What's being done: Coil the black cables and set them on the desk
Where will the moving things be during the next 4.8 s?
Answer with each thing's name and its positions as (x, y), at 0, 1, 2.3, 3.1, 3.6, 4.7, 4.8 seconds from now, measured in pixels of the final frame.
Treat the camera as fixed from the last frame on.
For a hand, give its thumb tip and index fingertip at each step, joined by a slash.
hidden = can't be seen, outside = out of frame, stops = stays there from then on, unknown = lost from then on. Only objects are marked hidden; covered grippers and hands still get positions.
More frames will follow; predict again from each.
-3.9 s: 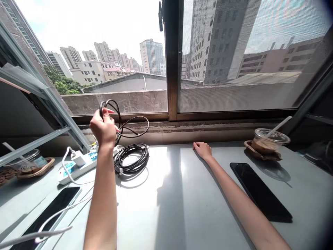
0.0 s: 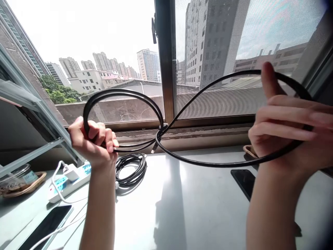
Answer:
black HDMI cable: (164, 125) (173, 148) (167, 131) (167, 132) (176, 132) (179, 141) (188, 150)
left hand: (82, 119)/(93, 137) (127, 125)/(133, 150) (106, 111)/(115, 124) (98, 115)/(119, 150) (119, 137)/(139, 159) (183, 152)/(160, 109) (183, 144)/(181, 117)
right hand: (319, 88)/(256, 63) (174, 168)/(157, 161) (251, 104)/(231, 98) (199, 117)/(187, 113) (203, 111)/(194, 109) (195, 129)/(179, 114) (197, 129)/(176, 119)

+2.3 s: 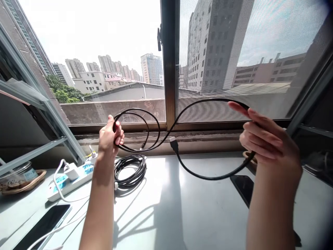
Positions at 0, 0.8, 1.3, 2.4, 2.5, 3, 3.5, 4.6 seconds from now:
black HDMI cable: (169, 133) (169, 134) (178, 135) (180, 144) (189, 153) (175, 137) (185, 136) (185, 122)
left hand: (111, 113)/(119, 126) (106, 117)/(122, 150) (125, 138)/(141, 159) (183, 155)/(164, 113) (183, 147)/(183, 121) (159, 123)/(147, 147) (168, 133)/(162, 146) (185, 138)/(193, 147)
right hand: (250, 112)/(231, 105) (200, 121)/(188, 117) (204, 116)/(195, 114) (196, 133)/(181, 118) (198, 133)/(179, 123) (188, 130)/(185, 120) (199, 128)/(196, 125) (203, 130)/(200, 107)

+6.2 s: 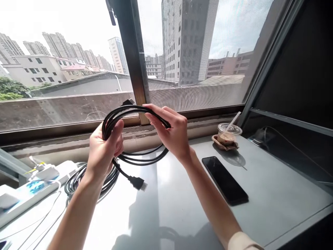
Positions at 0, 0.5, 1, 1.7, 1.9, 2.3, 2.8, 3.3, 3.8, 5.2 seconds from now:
black HDMI cable: (136, 134) (139, 134) (130, 146) (138, 152) (143, 151) (151, 143) (148, 155) (151, 170) (151, 164) (146, 168)
left hand: (127, 123)/(117, 133) (120, 124)/(116, 128) (108, 123)/(104, 143) (122, 121)/(113, 142) (128, 123)/(125, 141) (145, 146)/(141, 140) (139, 145)/(135, 142) (138, 164)/(140, 159) (139, 152)/(141, 149) unknown
right hand: (149, 114)/(143, 106) (155, 110)/(149, 106) (133, 131)/(150, 140) (133, 136)/(130, 127) (143, 128)/(141, 121) (157, 122)/(158, 118) (156, 145)/(157, 144) (161, 159)/(164, 158) (160, 155)/(163, 154) (172, 129)/(173, 129)

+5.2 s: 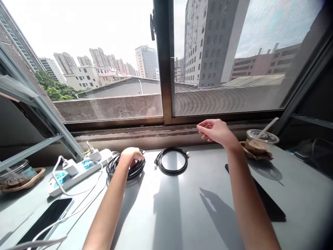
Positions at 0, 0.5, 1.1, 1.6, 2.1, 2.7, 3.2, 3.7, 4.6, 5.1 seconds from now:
black HDMI cable: hidden (129, 158) (122, 131) (168, 148) (164, 136) (174, 137) (179, 127) (184, 131) (205, 127) (182, 117)
right hand: (198, 129)/(198, 129) (193, 130)/(192, 131) (175, 136)/(174, 139) (156, 151)/(158, 153) (187, 121)/(185, 124) (238, 100)/(229, 97) (234, 98)/(227, 104) (221, 99)/(215, 106) (242, 105)/(238, 107) (228, 103)/(211, 108)

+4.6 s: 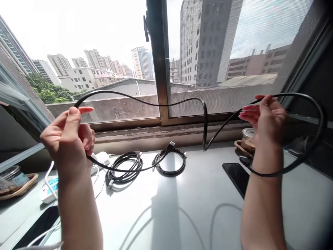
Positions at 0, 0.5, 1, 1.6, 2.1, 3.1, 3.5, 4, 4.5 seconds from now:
black HDMI cable: (198, 128) (175, 119) (176, 140) (174, 135) (176, 136) (170, 142) (172, 150) (171, 118) (171, 119)
left hand: (80, 107)/(97, 109) (112, 115)/(119, 122) (108, 120)/(114, 128) (135, 115)/(138, 124) (176, 140)/(175, 147) (152, 126)/(143, 142) (158, 129)/(152, 141) (177, 142)/(185, 151) (158, 135)/(164, 126)
right hand: (235, 105)/(232, 107) (222, 103)/(206, 109) (207, 109)/(197, 111) (199, 109)/(199, 114) (188, 112)/(186, 111) (180, 125)/(182, 119) (171, 136)/(164, 126) (212, 108)/(204, 89) (201, 104)/(198, 104)

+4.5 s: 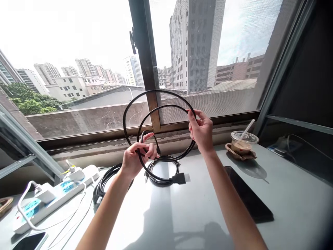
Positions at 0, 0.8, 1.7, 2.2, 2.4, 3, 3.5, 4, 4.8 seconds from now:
black HDMI cable: (160, 128) (151, 152) (154, 126) (153, 140) (148, 134) (158, 146) (164, 149) (187, 159) (158, 161)
left hand: (148, 146)/(154, 136) (140, 142)/(139, 138) (138, 136)/(135, 154) (135, 138)/(122, 158) (125, 136)/(112, 159) (144, 140)/(136, 149) (128, 134)/(128, 129) (154, 161)/(146, 146) (135, 149)/(138, 157)
right hand: (187, 113)/(186, 112) (162, 130)/(171, 148) (171, 121)/(177, 135) (164, 129)/(167, 139) (164, 133)/(167, 139) (163, 138)/(175, 137) (185, 116)/(200, 124) (192, 122)/(214, 129) (151, 165)/(150, 146)

